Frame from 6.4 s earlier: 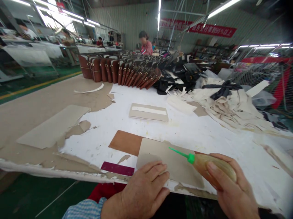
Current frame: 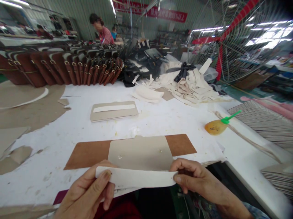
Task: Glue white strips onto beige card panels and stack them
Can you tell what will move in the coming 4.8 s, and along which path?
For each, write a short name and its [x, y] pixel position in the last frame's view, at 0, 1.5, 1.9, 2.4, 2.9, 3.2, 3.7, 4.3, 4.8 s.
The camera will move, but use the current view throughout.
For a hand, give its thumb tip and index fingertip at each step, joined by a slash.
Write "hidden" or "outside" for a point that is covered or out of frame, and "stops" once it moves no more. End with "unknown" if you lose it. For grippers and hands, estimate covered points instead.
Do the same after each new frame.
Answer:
white strip: [137, 178] [137, 154] [138, 153] [137, 153] [137, 154] [144, 156] stops
left hand: [111, 168]/[110, 185] [115, 157]/[114, 157] [113, 155]/[114, 155] [112, 155]/[114, 155] [112, 155]/[115, 154] [114, 174]/[120, 170] [111, 159]/[114, 154] [113, 160]/[115, 149] [113, 160]/[116, 154]
right hand: [171, 176]/[171, 179] [164, 148]/[167, 149] [165, 148]/[167, 149] [165, 149]/[167, 150] [164, 149]/[165, 154] [164, 152]/[167, 155] [164, 153]/[168, 155] stops

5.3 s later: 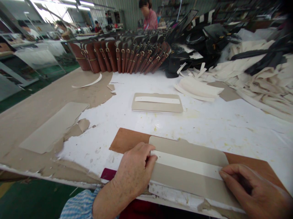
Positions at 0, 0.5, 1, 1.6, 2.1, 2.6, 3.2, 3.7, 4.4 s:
beige card panel: [187, 166] [187, 166] [187, 166] [187, 166] [187, 166] [187, 166] [187, 174] [161, 105] [156, 104]
white strip: [186, 164] [186, 164] [185, 164] [184, 162] [183, 161] [186, 162] [186, 169] [160, 104] [156, 101]
left hand: [151, 155]/[155, 153] [151, 154]/[155, 151] [149, 161]/[153, 162] [164, 186]/[164, 159] [171, 183]/[165, 158] [149, 177]/[148, 154] [141, 157]/[137, 144] [134, 101]/[133, 102] [136, 99]/[132, 97]
right hand: [222, 174]/[224, 177] [222, 175]/[224, 176] [219, 174]/[218, 174] [247, 200]/[213, 169] [240, 202]/[212, 170] [235, 178]/[223, 164] [235, 173]/[233, 162] [185, 100]/[188, 95] [173, 99]/[176, 98]

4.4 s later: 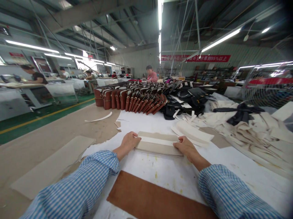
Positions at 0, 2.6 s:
beige card panel: [158, 144] [163, 158]
white strip: [158, 141] [163, 155]
left hand: [140, 137]/[137, 135] [116, 200]/[125, 181]
right hand: [173, 141]/[176, 139] outside

